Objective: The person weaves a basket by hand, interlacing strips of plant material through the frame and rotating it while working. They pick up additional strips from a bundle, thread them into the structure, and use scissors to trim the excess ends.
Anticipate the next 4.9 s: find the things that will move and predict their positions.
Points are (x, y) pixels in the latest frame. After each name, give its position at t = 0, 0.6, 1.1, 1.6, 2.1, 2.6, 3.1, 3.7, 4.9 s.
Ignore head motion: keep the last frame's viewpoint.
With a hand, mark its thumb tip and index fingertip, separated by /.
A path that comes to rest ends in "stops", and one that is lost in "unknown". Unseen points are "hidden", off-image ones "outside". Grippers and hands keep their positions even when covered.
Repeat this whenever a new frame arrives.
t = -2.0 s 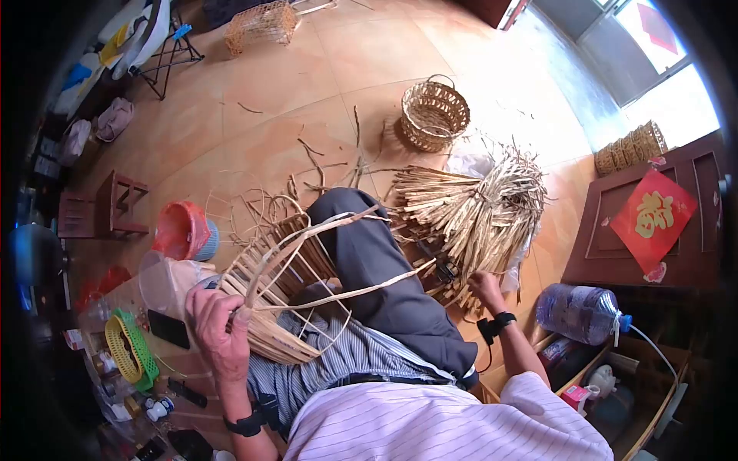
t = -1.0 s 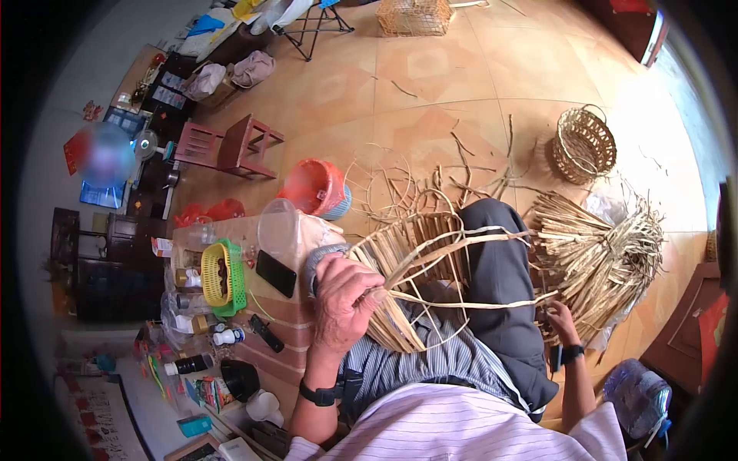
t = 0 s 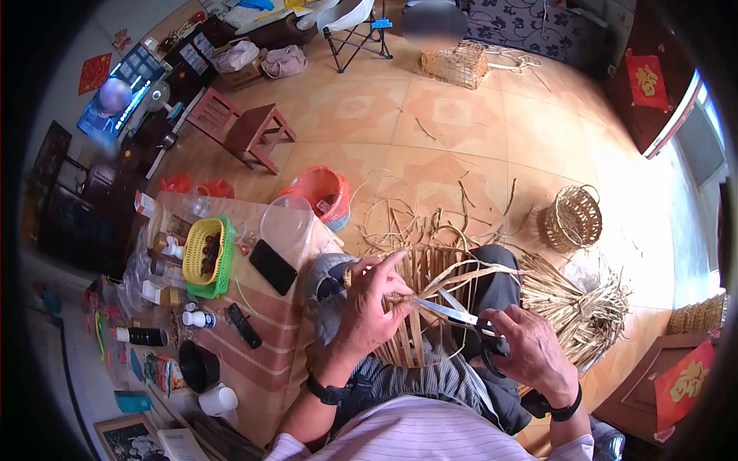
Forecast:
partly woven basket: (417, 302) (430, 300) (441, 299) (437, 298) (441, 297) (438, 299) (439, 303) (431, 302) (416, 298)
black-handled scissors: (470, 322) (507, 297) (524, 350) (526, 349) (526, 349) (526, 349) (526, 349) hidden hidden
wide dried plant strip: hidden hidden hidden hidden (562, 341) (550, 342) (519, 347) (555, 317) (491, 309)
left hand: (415, 305)/(406, 258) (409, 305)/(395, 255) (409, 305)/(395, 293) (403, 304)/(385, 294) (410, 303)/(386, 295) (407, 303)/(386, 294) (407, 300)/(390, 286) (414, 305)/(409, 294) (414, 302)/(416, 294)
right hand: (478, 361)/(486, 319) (491, 309)/(503, 284) (521, 352)/(527, 352) (534, 353)/(542, 351) (541, 350)/(549, 352) (529, 357)/(522, 354) (493, 384)/(487, 381) (553, 321)/(561, 300) (429, 312)/(436, 304)

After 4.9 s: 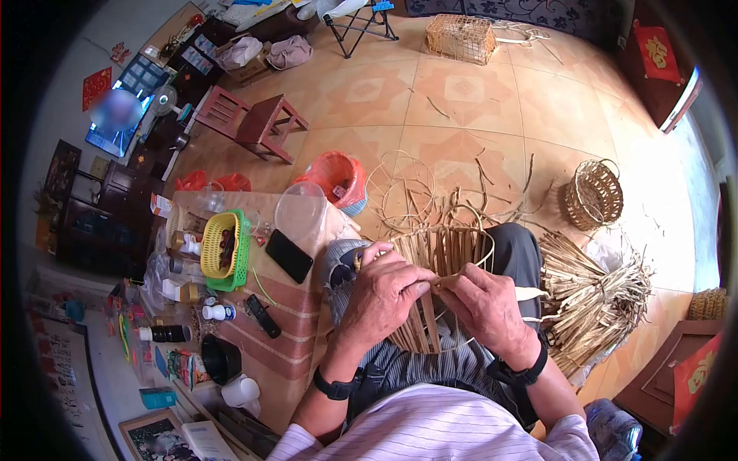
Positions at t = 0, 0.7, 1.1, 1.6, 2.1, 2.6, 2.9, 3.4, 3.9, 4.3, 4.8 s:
wide dried plant strip: (507, 293) (507, 287) (492, 288) (489, 260) (471, 280) (488, 280) (487, 279) (483, 277) (453, 275) (463, 271) (469, 270)
left hand: (427, 286)/(429, 278) (429, 287)/(430, 276) (427, 288)/(429, 276) (426, 290)/(426, 281) (437, 290)/(430, 278) (435, 290)/(431, 282) (436, 290)/(431, 282) (441, 286)/(437, 278) (442, 291)/(432, 279) (441, 291)/(429, 271) (443, 284)/(436, 266)
right hand: (443, 297)/(449, 288) (447, 296)/(464, 279) (457, 317)/(461, 298) (440, 267)/(447, 254) (447, 260)/(455, 254) (435, 317)/(446, 303) (437, 319)/(444, 313) (449, 333)/(453, 331) (462, 275)/(456, 302) (434, 237)/(439, 231) (431, 227)/(440, 219)

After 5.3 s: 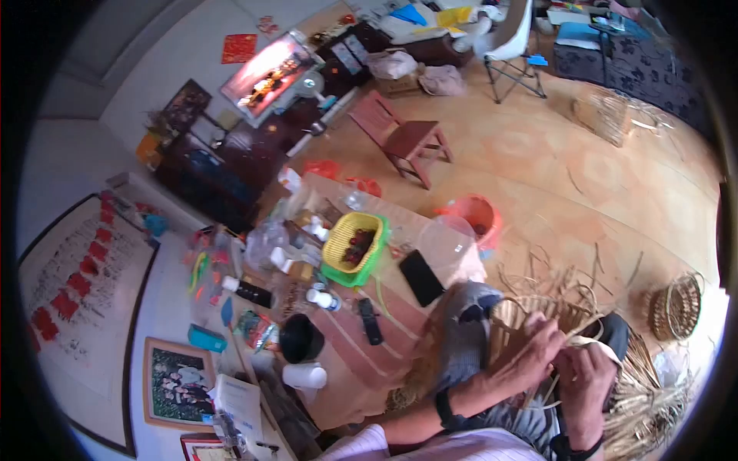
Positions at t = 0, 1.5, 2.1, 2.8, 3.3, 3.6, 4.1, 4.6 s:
wide dried plant strip: (590, 343) (591, 325) hidden hidden hidden hidden hidden hidden
left hand: (550, 350)/(558, 342) (560, 355)/(566, 343) (565, 350)/(555, 346) (578, 320)/(569, 316) (577, 315)/(569, 310) (574, 315)/(570, 317) (578, 312)/(567, 307) (572, 325)/(573, 313)
right hand: (562, 358)/(568, 354) (601, 350)/(588, 372) (555, 387)/(554, 363) (559, 392)/(562, 387) (545, 401)/(550, 391) (558, 409)/(561, 399) (535, 410)/(543, 411) (530, 418)/(537, 417)

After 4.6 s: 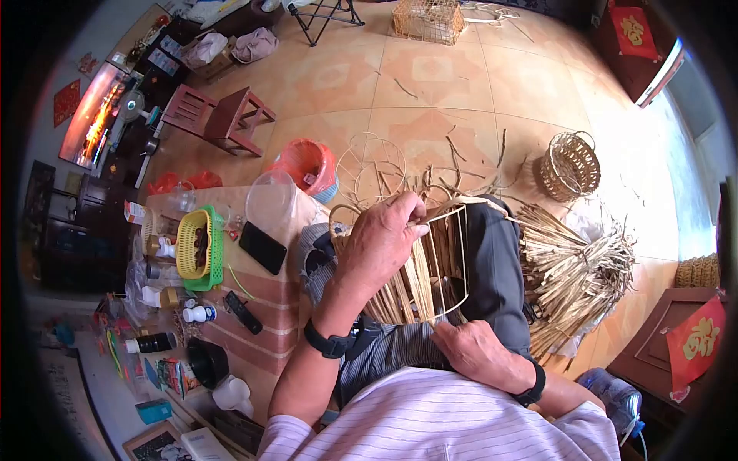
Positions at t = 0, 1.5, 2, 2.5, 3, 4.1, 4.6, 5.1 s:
partly woven basket: (404, 263) (391, 273) (387, 277) (397, 281) (396, 272) stops
left hand: (422, 228)/(415, 215) (416, 263)/(414, 254) (429, 261)/(418, 255) (431, 270)/(421, 270) (430, 261)/(420, 259) (428, 260)/(420, 242) (427, 253)/(425, 236) (437, 259)/(437, 235)
right hand: (436, 340)/(444, 336) (449, 239)/(443, 264) (469, 219)/(457, 246) (514, 314)/(487, 307) (504, 247)/(490, 253) (431, 227)/(436, 220) (457, 263)/(460, 260) (442, 282)/(441, 266)

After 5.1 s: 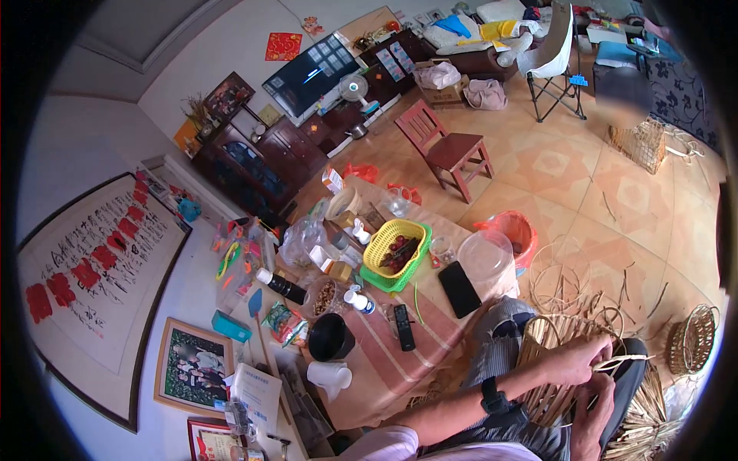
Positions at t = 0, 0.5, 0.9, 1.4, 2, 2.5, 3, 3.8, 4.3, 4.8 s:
partly woven basket: (563, 369) (561, 370) (562, 371) (562, 369) (571, 364) (585, 359) (585, 364) (580, 360) (576, 360) (573, 359)
left hand: (594, 374)/(604, 356) (588, 380)/(604, 356) (588, 372)/(604, 347) (587, 374)/(585, 366) (581, 373)/(588, 365) (581, 379)/(592, 364) (580, 375)/(593, 346) (583, 377)/(591, 364) stops
right hand: (584, 393)/(592, 380) (573, 402)/(582, 399) (580, 400)/(583, 403) (583, 402)/(580, 395) (575, 413)/(572, 415) (599, 413)/(600, 413) (607, 301)/(617, 298) (587, 392)/(599, 376) (580, 392)/(584, 381) (582, 388)/(587, 383)

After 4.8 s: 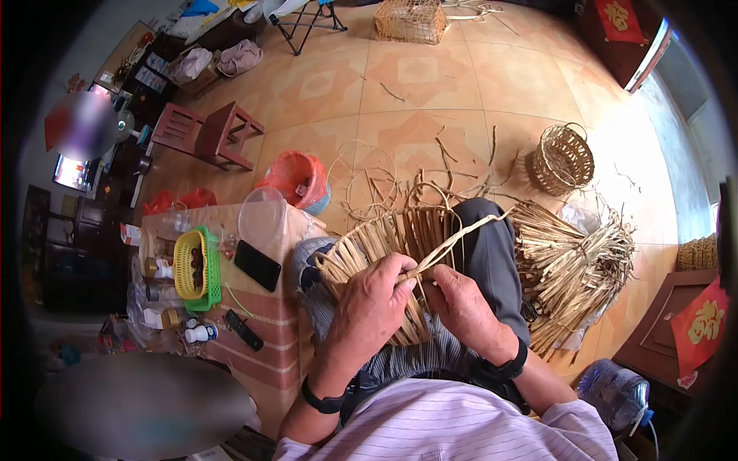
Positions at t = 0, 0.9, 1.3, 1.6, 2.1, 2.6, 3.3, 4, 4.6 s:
partly woven basket: (386, 272) (403, 270) (416, 268) (416, 262) (434, 274) (423, 275) (425, 266) (422, 268) (422, 273)
dried plant strip: hidden hidden hidden hidden hidden hidden (571, 282) (528, 310) (531, 271)
left hand: (412, 283)/(408, 267) (410, 283)/(406, 267) (398, 266)/(390, 257) (402, 260)/(391, 246) (392, 261)/(385, 244) (383, 258)/(372, 239) (386, 257)/(370, 239) (381, 256)/(369, 236) (385, 256)/(375, 240)
right hand: (429, 290)/(429, 283) (426, 311)/(436, 300) (413, 302)/(421, 297) (419, 305)/(430, 300) (480, 342)/(479, 358) (542, 310)/(542, 310) (555, 300)/(556, 291) (490, 329)/(490, 329) (534, 276)/(534, 268)

